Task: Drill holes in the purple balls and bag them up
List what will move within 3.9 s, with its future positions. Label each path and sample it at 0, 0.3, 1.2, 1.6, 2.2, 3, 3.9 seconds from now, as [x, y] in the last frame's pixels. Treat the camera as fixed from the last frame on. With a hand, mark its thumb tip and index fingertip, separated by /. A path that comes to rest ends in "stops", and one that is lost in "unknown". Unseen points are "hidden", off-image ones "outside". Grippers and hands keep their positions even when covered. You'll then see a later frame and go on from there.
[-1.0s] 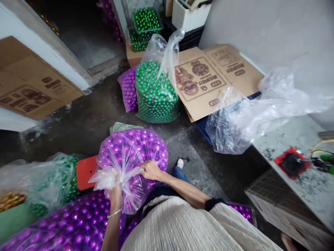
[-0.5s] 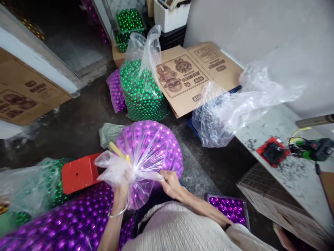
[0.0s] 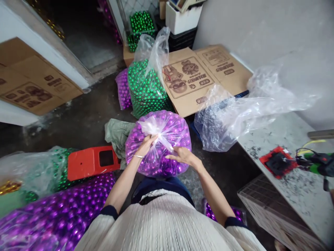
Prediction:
clear bag of purple balls: [158, 144] [153, 140] [166, 154] [162, 161] [162, 160] [163, 155] [160, 159]
yellow tie strip: hidden [138, 123] [160, 156] [161, 156] [172, 158] [164, 150] [162, 152]
left hand: [158, 135]/[156, 136] [154, 139]/[152, 138] [169, 165]/[168, 158] [167, 175]/[169, 168] [172, 166]/[164, 160] [170, 168]/[165, 157] [166, 171]/[164, 163]
right hand: [166, 153]/[173, 154] [151, 128]/[151, 121] [170, 148]/[164, 144] [154, 155]/[157, 158] [173, 154]/[170, 155] [167, 159]/[167, 160] [176, 144]/[171, 144]

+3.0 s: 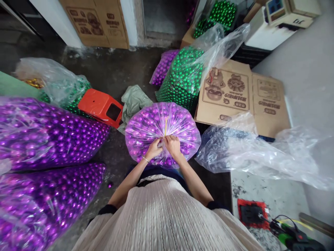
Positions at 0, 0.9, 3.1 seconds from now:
yellow tie strip: [166, 131] [166, 128] [162, 116]
left hand: [161, 148]/[163, 138] [158, 146]/[160, 140] [159, 140]/[161, 131]
right hand: [164, 138]/[164, 140] [184, 128]/[178, 127] [162, 109]/[160, 112]

